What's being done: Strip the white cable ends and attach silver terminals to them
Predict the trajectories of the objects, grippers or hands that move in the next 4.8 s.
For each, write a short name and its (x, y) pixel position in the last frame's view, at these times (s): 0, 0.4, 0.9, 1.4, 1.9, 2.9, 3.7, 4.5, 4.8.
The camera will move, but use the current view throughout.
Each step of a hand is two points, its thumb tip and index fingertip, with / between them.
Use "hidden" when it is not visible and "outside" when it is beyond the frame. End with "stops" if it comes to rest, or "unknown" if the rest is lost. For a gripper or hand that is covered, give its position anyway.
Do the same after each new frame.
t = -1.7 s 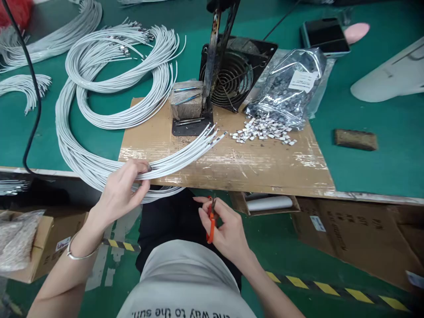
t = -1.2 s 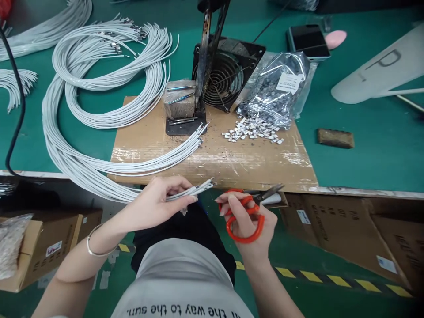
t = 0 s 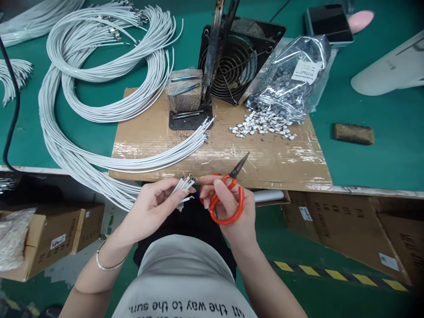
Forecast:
red-handled scissors: (229, 187) (215, 197) (262, 185) (212, 216) (211, 217) (232, 199) (219, 206) (221, 206) (219, 211)
left hand: (190, 188)/(189, 198) (188, 188)/(178, 202) (188, 190)/(184, 198) (189, 194)/(188, 201) (187, 197)/(189, 203) (191, 200)/(197, 203) (191, 201)/(183, 204) (192, 206)/(179, 210) (190, 200)/(185, 207)
right hand: (210, 181)/(198, 184) (185, 194)/(190, 200) (229, 171)/(234, 198) (198, 210)/(223, 224) (202, 212)/(227, 224) (206, 195)/(205, 195) (188, 203)/(194, 212) (197, 203)/(189, 200) (197, 203)/(205, 215)

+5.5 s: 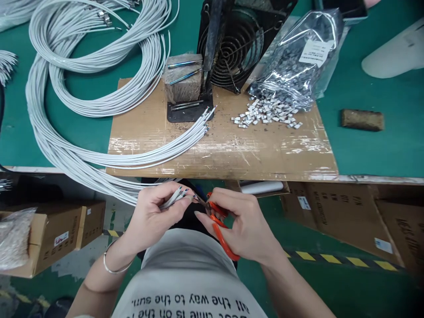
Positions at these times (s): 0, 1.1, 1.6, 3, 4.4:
red-handled scissors: (215, 215) (214, 215) (215, 216) (214, 212) (220, 197)
left hand: (191, 197)/(193, 203) (184, 197)/(189, 202) (185, 198)/(190, 201) (183, 193)/(188, 202) (186, 197)/(184, 209)
right hand: (195, 211)/(224, 224) (197, 207)/(226, 222) (204, 208)/(233, 223) (205, 204)/(230, 221) (186, 198)/(191, 210)

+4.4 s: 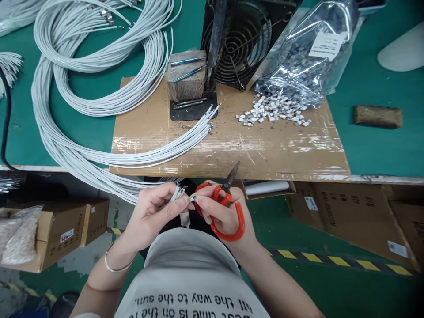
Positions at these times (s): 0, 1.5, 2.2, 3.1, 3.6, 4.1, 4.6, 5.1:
red-handled scissors: (224, 197) (226, 208) (223, 197) (221, 212) (221, 213) stops
left hand: (189, 196)/(187, 209) (194, 197)/(178, 206) (190, 183)/(179, 198) (194, 192)/(194, 205) (194, 194)/(191, 207) (194, 195)/(192, 206) (195, 199)/(192, 213) (190, 208)/(191, 219)
right hand: (190, 197)/(195, 210) (201, 197)/(198, 209) (196, 183)/(190, 192) (211, 203)/(233, 223) stops

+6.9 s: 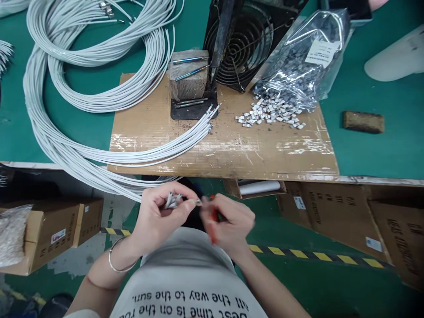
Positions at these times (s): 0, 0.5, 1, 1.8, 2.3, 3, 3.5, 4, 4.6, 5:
red-handled scissors: (211, 216) (213, 214) (211, 214) (210, 214) (207, 216) (211, 211) (210, 212) (210, 212) (261, 207) (207, 212)
left hand: (195, 198)/(193, 206) (191, 194)/(189, 204) (194, 196)/(191, 206) (195, 199)/(192, 209) (194, 203)/(195, 211) (192, 195)/(188, 207) (192, 197)/(190, 209) (191, 197)/(189, 210) (185, 194)/(184, 206) (188, 190)/(187, 200)
right hand: (216, 194)/(226, 221) (206, 203)/(219, 223) (207, 203)/(217, 222) (203, 198)/(215, 221) (206, 196)/(214, 221) (206, 198)/(216, 220) (204, 196)/(215, 220) (204, 196)/(214, 218) (235, 188)/(236, 215) (202, 205)/(214, 222)

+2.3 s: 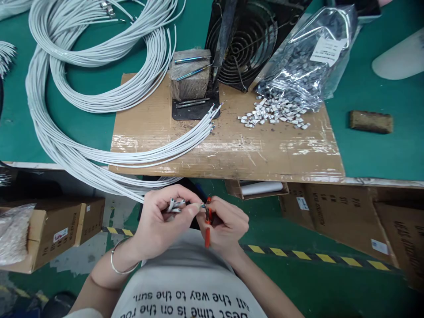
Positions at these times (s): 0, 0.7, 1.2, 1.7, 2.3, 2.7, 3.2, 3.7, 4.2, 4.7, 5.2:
red-handled scissors: (208, 217) (212, 213) (211, 214) (212, 213) (263, 209) (208, 214) (208, 215) (257, 211) (266, 209) (253, 203) (226, 199)
left hand: (195, 204)/(196, 212) (193, 196)/(189, 208) (193, 198)/(191, 211) (192, 199)/(190, 212) (186, 196)/(185, 207) (189, 192)/(188, 201) (191, 194)/(193, 203) (185, 189)/(189, 195) (188, 186)/(198, 187) (190, 189)/(187, 194) (194, 203)/(190, 213)
right hand: (207, 197)/(215, 222) (207, 199)/(218, 221) (206, 197)/(216, 221) (206, 197)/(215, 219) (236, 189)/(237, 217) (203, 206)/(216, 223) (200, 204)/(216, 227) (243, 191)/(242, 222) (246, 191)/(244, 212) (221, 191)/(220, 194) (195, 194)/(199, 204)

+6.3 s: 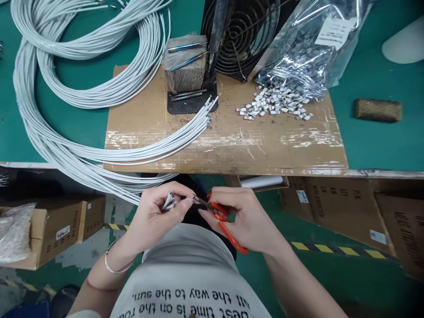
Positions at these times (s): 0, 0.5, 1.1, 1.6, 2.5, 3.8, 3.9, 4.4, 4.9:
red-handled scissors: (218, 214) (222, 214) (212, 211) (208, 210) (211, 214) (209, 215) (209, 214) (226, 205) (243, 202)
left hand: (192, 198)/(195, 206) (194, 199)/(197, 207) (188, 192)/(190, 198) (186, 194)/(190, 198) (188, 195)/(191, 200) (190, 196)/(192, 203) (190, 196)/(192, 203) (192, 191)/(199, 200) (186, 189)/(193, 192)
right hand: (200, 208)/(231, 221) (202, 208)/(236, 218) (199, 204)/(224, 218) (202, 202)/(221, 221) (196, 204)/(215, 218) (197, 205)/(219, 222) (198, 205)/(219, 224) (210, 190)/(221, 212) (219, 187)/(218, 197)

